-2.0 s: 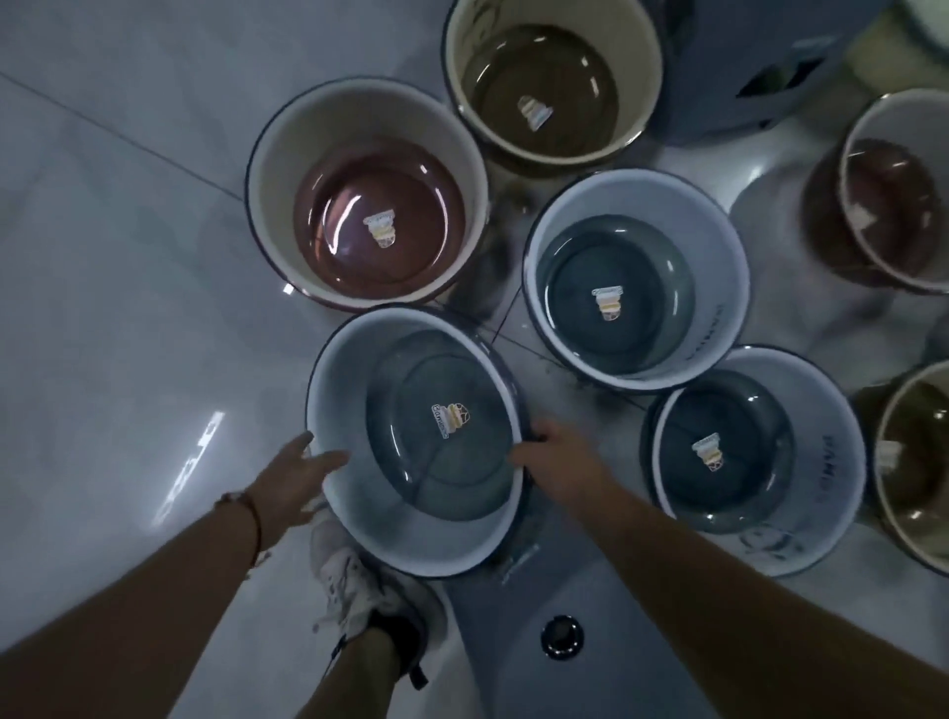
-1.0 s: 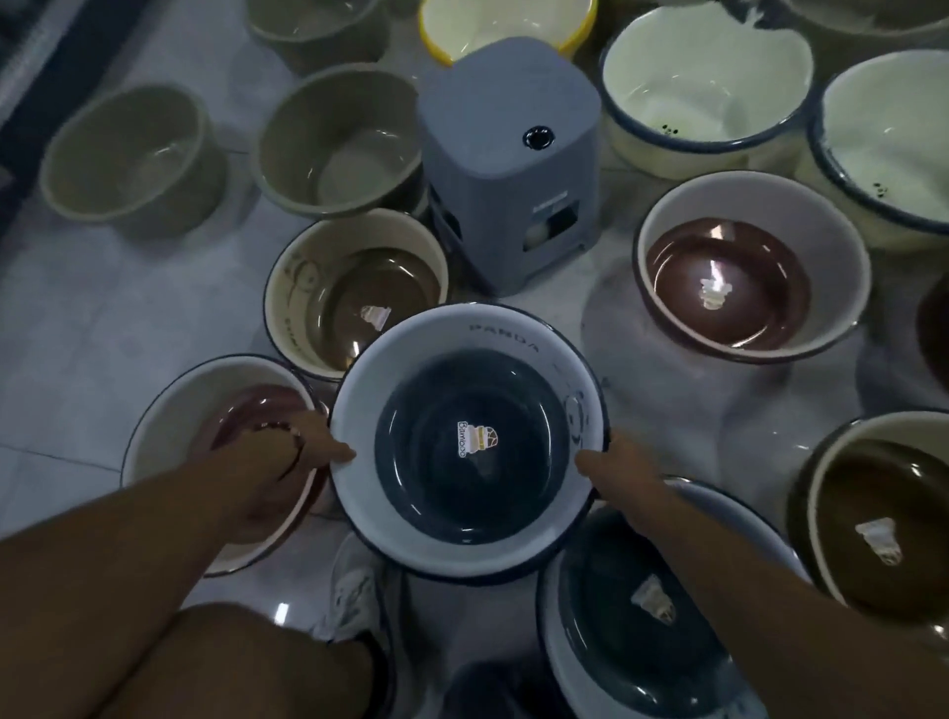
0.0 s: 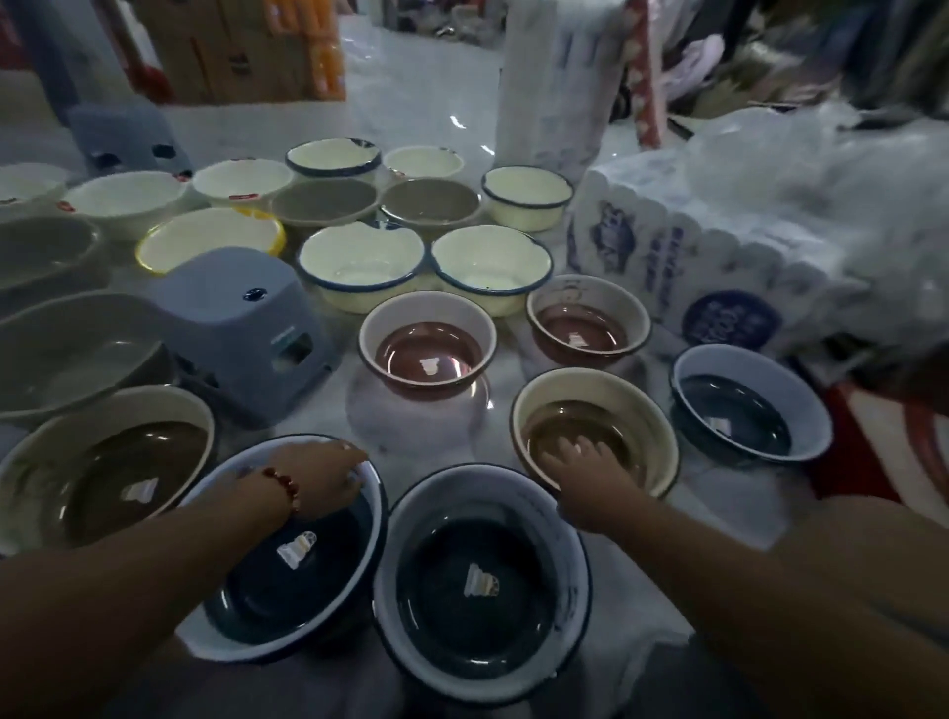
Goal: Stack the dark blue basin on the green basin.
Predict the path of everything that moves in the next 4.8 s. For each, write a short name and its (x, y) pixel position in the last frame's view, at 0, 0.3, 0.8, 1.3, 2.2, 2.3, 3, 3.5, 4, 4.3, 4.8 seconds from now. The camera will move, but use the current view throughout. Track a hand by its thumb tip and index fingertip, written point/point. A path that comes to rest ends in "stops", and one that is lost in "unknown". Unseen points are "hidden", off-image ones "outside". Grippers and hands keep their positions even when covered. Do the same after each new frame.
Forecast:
dark blue basin: (480, 583) (480, 583) (482, 578) (494, 543) (267, 511) (266, 522) (370, 472) stops
left hand: (360, 483)/(363, 475) (371, 494)/(378, 481) (371, 500)/(374, 490) (340, 488)/(339, 486) (140, 591)/(129, 542) (145, 598)/(136, 548) (242, 495)/(237, 475) (297, 467)/(290, 446) (476, 467)/(464, 455) (471, 488)/(467, 471) (476, 450)/(470, 443)
right hand: (557, 501)/(545, 450) (559, 547)/(556, 509) (552, 583)/(573, 594) (558, 513)/(569, 513) (346, 467)/(348, 465) (343, 483)/(346, 482) (361, 536)/(366, 545) (446, 460)/(448, 470) (570, 448)/(580, 442) (589, 495)/(588, 476) (545, 503)/(560, 493)

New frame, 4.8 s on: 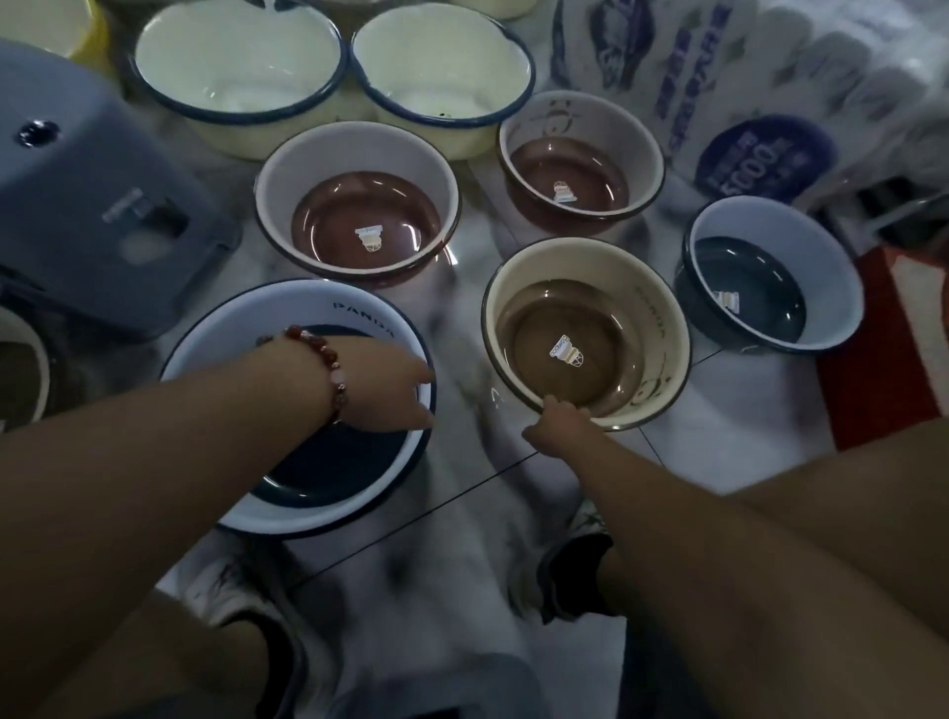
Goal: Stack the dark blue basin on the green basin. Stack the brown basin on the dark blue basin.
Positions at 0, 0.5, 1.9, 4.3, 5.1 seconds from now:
light brown basin with cream interior: (584, 334) (585, 335) (277, 412) (288, 470) (288, 470)
reddish brown basin with white interior: outside outside outside outside (120, 431)
left hand: (436, 409)/(428, 386) (438, 376)/(429, 354) (207, 517)/(211, 477) outside outside
right hand: (529, 429)/(547, 411) (576, 394)/(575, 394) (378, 450)/(399, 442) outside (223, 444)/(229, 434)

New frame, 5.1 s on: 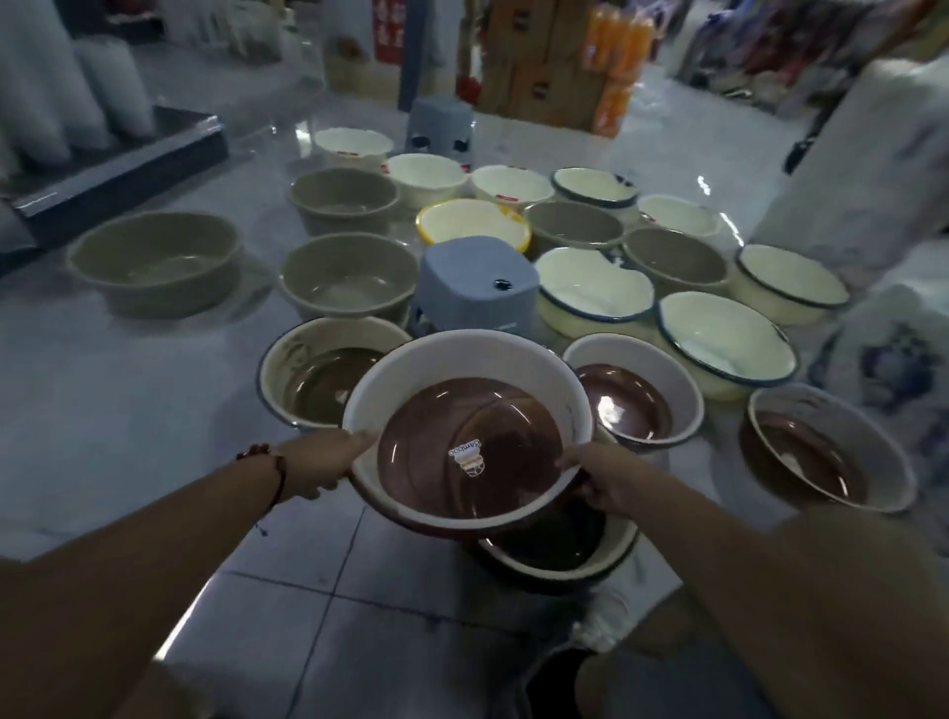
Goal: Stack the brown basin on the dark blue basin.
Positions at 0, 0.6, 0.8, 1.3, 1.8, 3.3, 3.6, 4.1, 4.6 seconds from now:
reddish brown basin with white interior: (469, 433) (571, 454) (566, 466) (539, 477) stops
small dark blue basin: outside outside outside outside outside outside (922, 629) (717, 459) (564, 445)
left hand: (381, 432)/(369, 457) (506, 449)/(491, 455) (509, 455)/(489, 456) (515, 470)/(497, 460) (810, 571)/(820, 530) (767, 552)/(760, 537) (724, 506)/(717, 489) (608, 459)/(621, 432) (494, 472)/(492, 460)
right hand: (556, 469)/(560, 466) (653, 519)/(658, 520) (641, 526)/(642, 525) (627, 541)/(638, 542) (861, 683)/(894, 670) outside (922, 687)/(925, 694) (798, 546)/(811, 548) (620, 521)/(620, 512)

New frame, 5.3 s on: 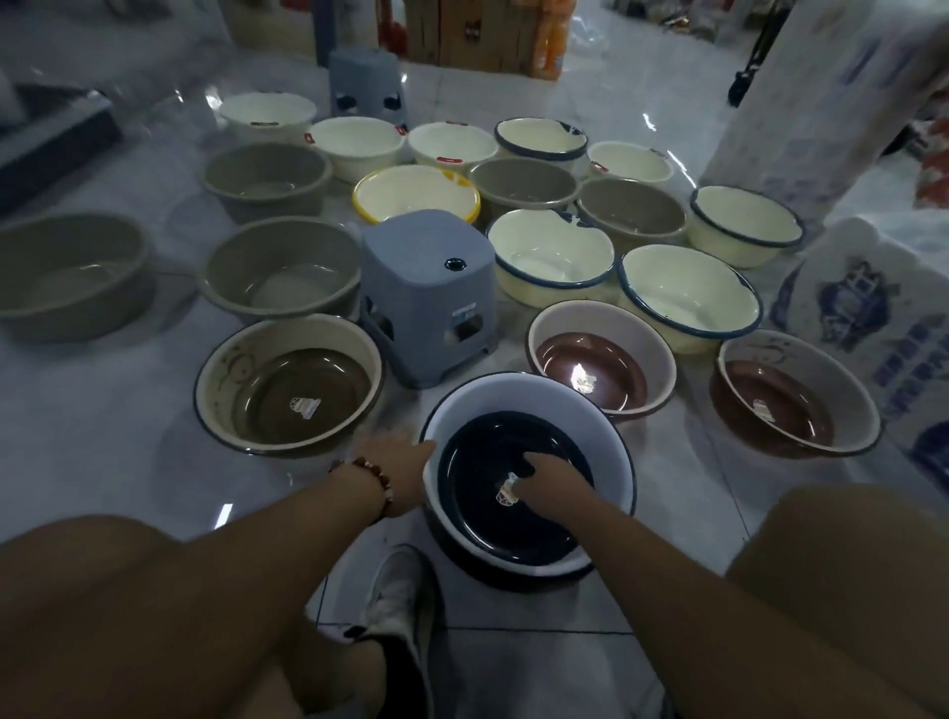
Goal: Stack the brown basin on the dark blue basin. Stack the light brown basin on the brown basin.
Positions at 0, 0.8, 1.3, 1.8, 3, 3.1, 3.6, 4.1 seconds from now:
light brown basin with cream interior: (289, 384) (289, 384) (289, 384) (310, 412) (531, 449) (533, 455) (532, 467) (532, 467)
left hand: (429, 488)/(430, 447) (213, 448)/(220, 417) unknown
right hand: (516, 484)/(523, 461) (338, 455)/(331, 409) (298, 439)/(318, 430) (355, 454)/(353, 451) (630, 471)/(626, 463) (630, 484)/(623, 478) (629, 477)/(632, 443) (635, 413)/(643, 402)

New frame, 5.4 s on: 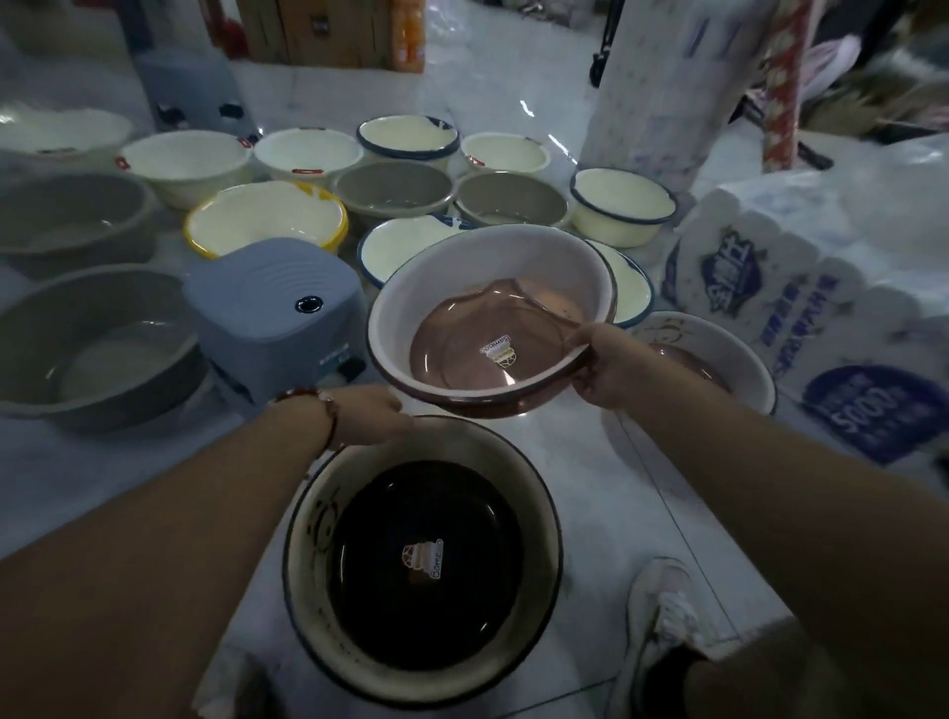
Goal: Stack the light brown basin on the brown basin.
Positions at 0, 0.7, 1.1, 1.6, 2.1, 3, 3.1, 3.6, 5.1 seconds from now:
reddish brown basin with white interior: (492, 319) (420, 491) (428, 533) (416, 554) (416, 554) (416, 554) (416, 554) (416, 554) hidden
small reddish brown basin with white interior: (712, 365) (712, 365) (712, 365) (712, 365) (712, 365) (654, 438) (652, 441) (504, 440) (262, 412)
left hand: (422, 416)/(404, 417) (276, 558)/(274, 587) (317, 590)/(304, 559) (480, 474)/(482, 448) (539, 452)/(532, 430) (519, 437)/(497, 439) (495, 427)/(481, 430) (382, 385)/(388, 398) outside
right hand: (563, 349)/(564, 348) (533, 579)/(529, 574) (541, 612)/(545, 595) (547, 548)/(571, 545) (654, 411)/(676, 403) (653, 500)/(651, 490) (655, 491)/(650, 483) (610, 507)/(607, 498) (247, 234)/(243, 215)

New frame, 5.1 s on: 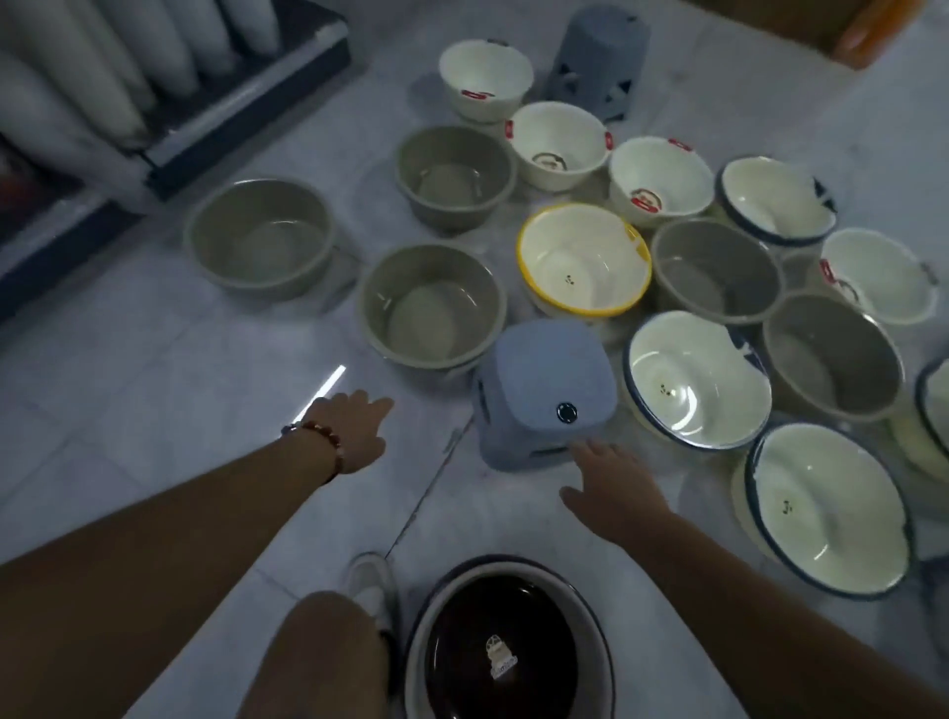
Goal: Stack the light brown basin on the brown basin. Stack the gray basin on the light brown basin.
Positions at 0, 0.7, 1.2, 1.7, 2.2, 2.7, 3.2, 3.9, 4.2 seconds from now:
gray plastic basin: (432, 307) (432, 307) (432, 307) (432, 290) (283, 172) (237, 209) (262, 240) (330, 198) (330, 198)
left hand: (387, 435)/(392, 391) (195, 170)/(215, 157) (328, 246)/(338, 240) (361, 297)/(364, 294) (201, 186)/(201, 203) (211, 240)/(218, 259) (262, 291)/(252, 304) (329, 221)/(313, 226) (381, 198)/(376, 193)
right hand: (562, 484)/(568, 437) (367, 157)/(385, 124) (424, 279)/(435, 265) (445, 343)/(444, 339) (334, 210)/(326, 204) (298, 198)/(308, 201) (320, 220)/(319, 220) (421, 180)/(421, 168) (466, 206)/(469, 214)

